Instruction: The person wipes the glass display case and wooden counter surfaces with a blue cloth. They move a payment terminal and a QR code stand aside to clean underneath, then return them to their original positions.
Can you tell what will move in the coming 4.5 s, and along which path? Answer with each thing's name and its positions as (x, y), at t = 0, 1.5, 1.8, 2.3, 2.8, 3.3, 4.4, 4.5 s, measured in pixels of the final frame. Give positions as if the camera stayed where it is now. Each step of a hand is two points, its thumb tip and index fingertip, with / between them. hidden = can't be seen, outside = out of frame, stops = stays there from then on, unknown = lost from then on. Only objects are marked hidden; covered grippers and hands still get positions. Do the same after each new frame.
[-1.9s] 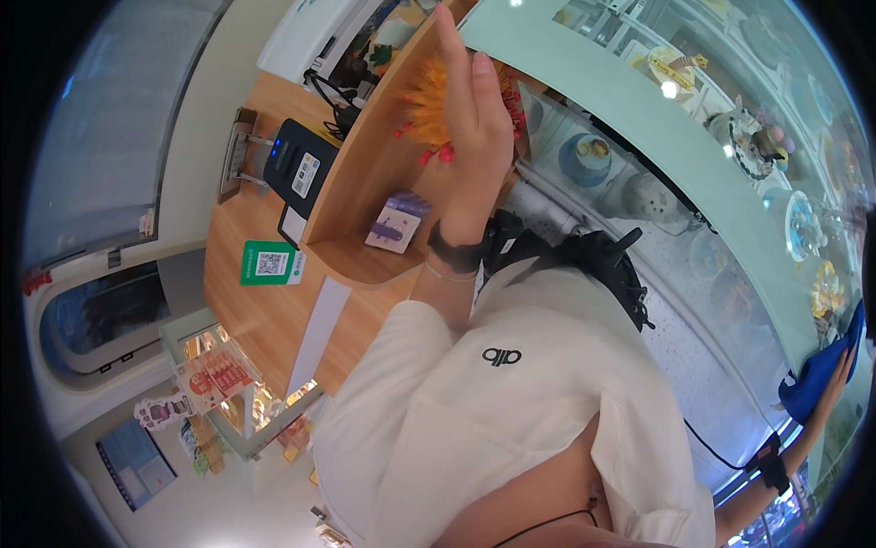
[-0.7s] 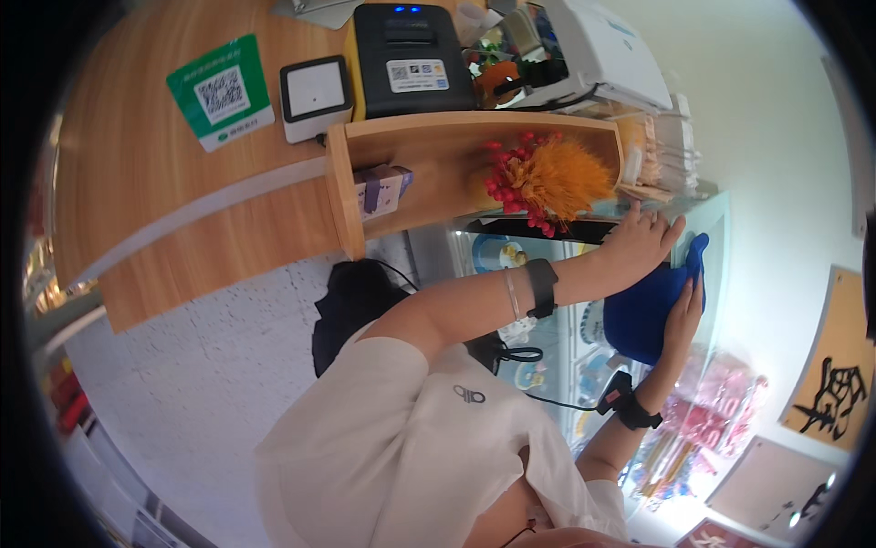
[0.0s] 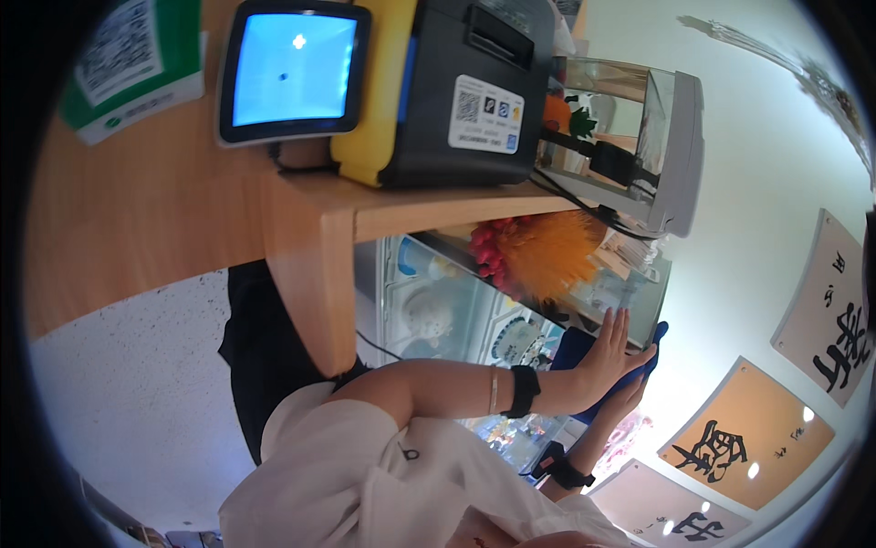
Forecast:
blue cloth: (589, 367) (589, 376) (584, 372) (547, 417) (528, 447) (515, 454) (580, 388) (580, 386)
left hand: (616, 367)/(649, 340) (616, 378)/(651, 349) (611, 369)/(650, 345) (599, 349)/(642, 336) (598, 333)/(641, 334) (596, 332)/(642, 324) (615, 359)/(646, 348) (615, 359)/(646, 348)
right hand: (641, 375)/(643, 358) (645, 385)/(642, 371) (636, 387)/(632, 374) (576, 436)/(585, 428) (547, 466)/(555, 461) (531, 477)/(536, 473) (618, 401)/(616, 393) (620, 397)/(619, 390)

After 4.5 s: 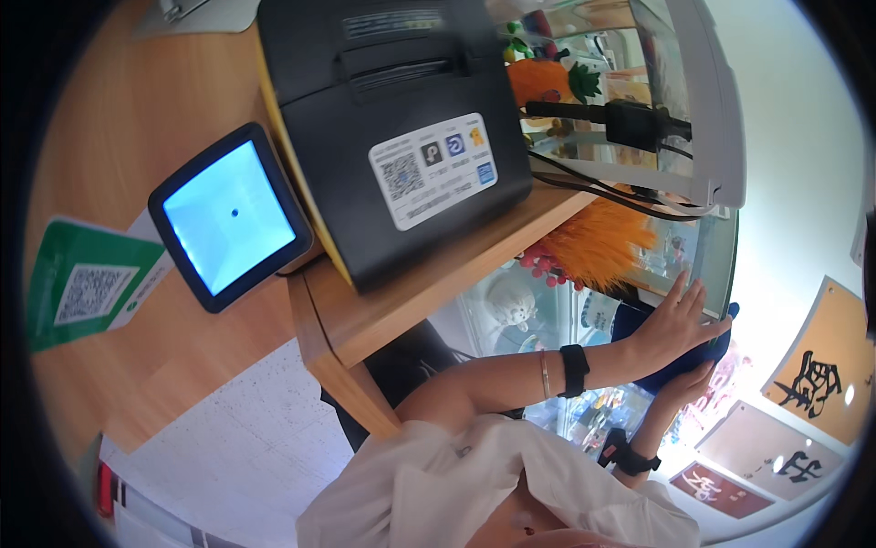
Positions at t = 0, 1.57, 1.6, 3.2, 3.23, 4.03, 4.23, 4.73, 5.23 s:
blue cloth: (668, 356) (659, 316) (657, 315) (642, 398) (640, 404) (602, 458) (599, 461) (616, 438) (648, 404)
left hand: (696, 329)/(726, 313) (701, 337)/(732, 308) (701, 337)/(732, 308) (677, 302)/(724, 289) (678, 300)/(723, 286) (686, 330)/(703, 296) (698, 309)/(710, 267) (700, 292)/(729, 260) (696, 322)/(732, 293)
right hand: (708, 364)/(707, 353) (717, 323)/(734, 317) (717, 322)/(734, 316) (675, 407)/(682, 387) (670, 412)/(678, 392) (612, 467)/(618, 458) (606, 472)/(611, 466) (639, 440)/(641, 427) (684, 381)/(684, 359)

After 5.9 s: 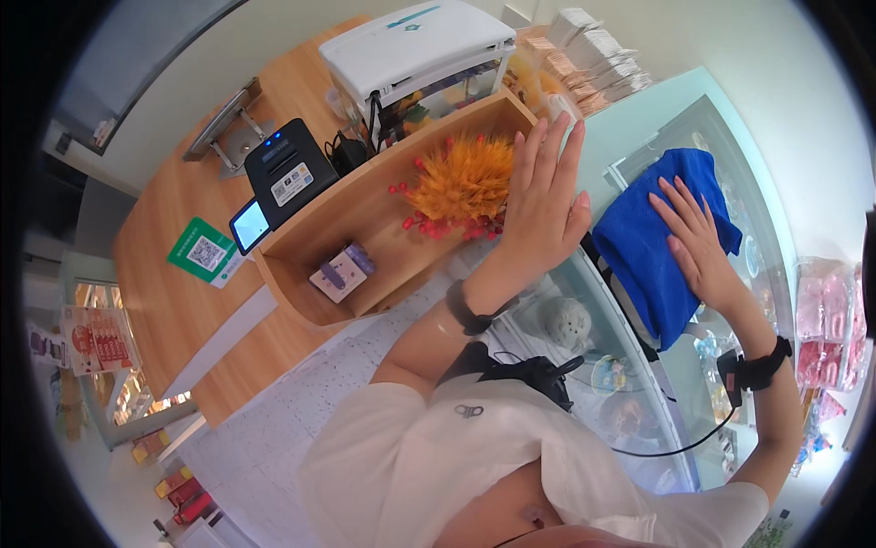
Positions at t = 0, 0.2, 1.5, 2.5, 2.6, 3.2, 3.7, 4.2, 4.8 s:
blue cloth: (660, 238) (670, 203) (681, 133) (732, 167) (730, 164) (683, 341) (754, 227) (761, 195) (738, 334)
left hand: (582, 198)/(576, 127) (574, 197)/(570, 126) (560, 189)/(557, 122) (559, 191)/(563, 129) (564, 191)/(567, 129) (569, 194)/(578, 138) (561, 194)/(568, 135) (551, 195)/(559, 136) (567, 183)/(572, 132)
right hand: (670, 239)/(652, 197) (683, 174)/(662, 140) (669, 139)/(661, 100) (740, 167)/(738, 160) (734, 166)/(734, 156) (696, 384)/(677, 352) (762, 238)/(760, 216) (768, 200)/(766, 187) (748, 357)/(750, 334)

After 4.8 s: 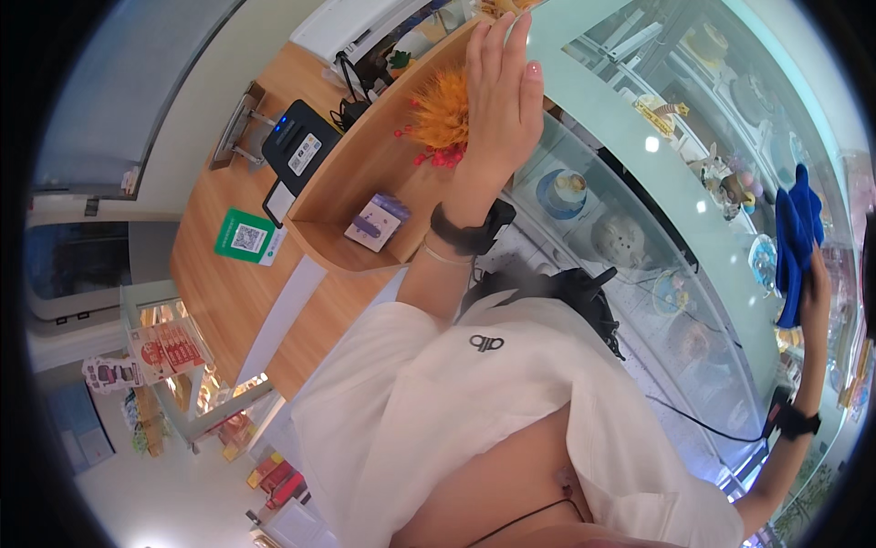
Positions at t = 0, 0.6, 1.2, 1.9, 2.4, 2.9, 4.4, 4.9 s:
blue cloth: (797, 244) (661, 142) (653, 167) (782, 469) (773, 446) (816, 279) (796, 451) (780, 401)
left hand: (538, 69)/(527, 21) (496, 123)/(483, 77) (542, 165)/(532, 109) (795, 341)/(818, 311) (797, 352)/(817, 315) (778, 371)/(812, 330) (785, 347)/(818, 323) (783, 347)/(817, 321)
right hand: (810, 272)/(810, 244) (688, 181)/(683, 127) (661, 210)/(657, 165) (781, 481)/(788, 475) (774, 461)/(785, 447) (820, 286)/(824, 251) (792, 460)/(799, 454) (779, 419)/(793, 391)

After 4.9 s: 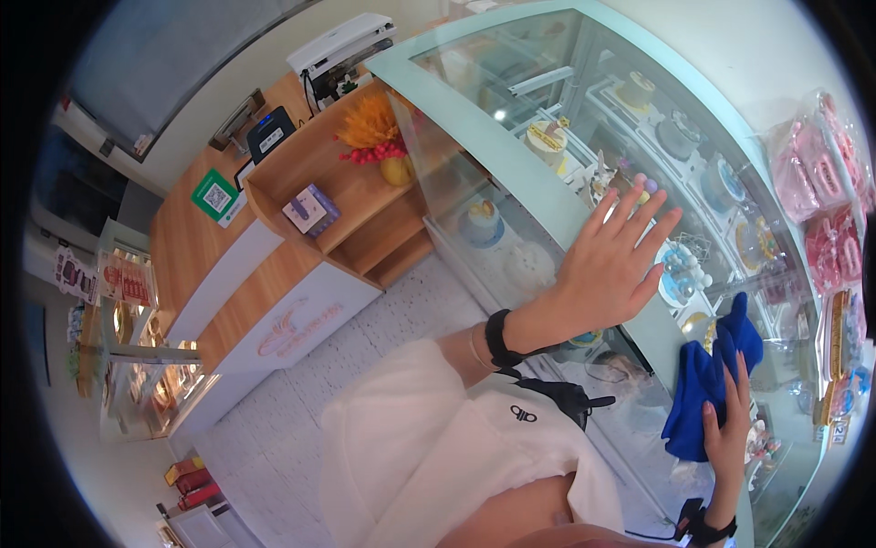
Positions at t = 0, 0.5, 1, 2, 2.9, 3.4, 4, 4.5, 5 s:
blue cloth: (708, 381) (752, 238) (797, 348) (713, 366) (767, 494) (775, 508) (737, 480) (719, 415) (782, 315)
left hand: (655, 268)/(678, 210) (656, 272)/(677, 213) (647, 263)/(670, 206) (658, 283)/(682, 228) (647, 241)/(658, 196) (705, 345)/(726, 308) (721, 367)/(737, 320) (725, 368)/(734, 311) (729, 370)/(737, 311)
right hand: (711, 403)/(723, 366) (760, 239)/(762, 220) (800, 356)/(805, 343) (716, 382)/(727, 357) (765, 506)/(769, 503) (763, 518)/(767, 516) (736, 494)/(750, 477) (730, 429)/(739, 399) (789, 316)/(794, 300)

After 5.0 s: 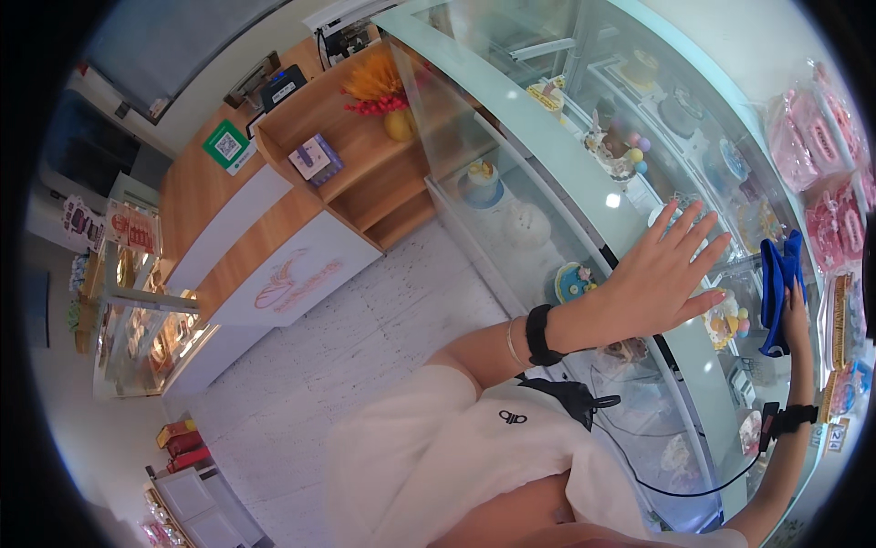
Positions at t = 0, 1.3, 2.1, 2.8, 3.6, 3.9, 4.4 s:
blue cloth: (780, 288) (765, 485) (713, 385) (738, 487) (725, 231) (741, 197) (792, 279)
left hand: (719, 301)/(722, 234) (713, 290)/(717, 227) (706, 282)/(708, 223) (695, 281)/(712, 237) (680, 316)/(715, 274) (677, 318)/(713, 275) (679, 293)/(698, 239)
right hand: (788, 289)/(793, 274) (761, 495)/(768, 493) (691, 406)/(730, 380) (730, 502)/(741, 494) (722, 258)/(722, 219) (741, 206)/(742, 181) (787, 284)/(790, 258)

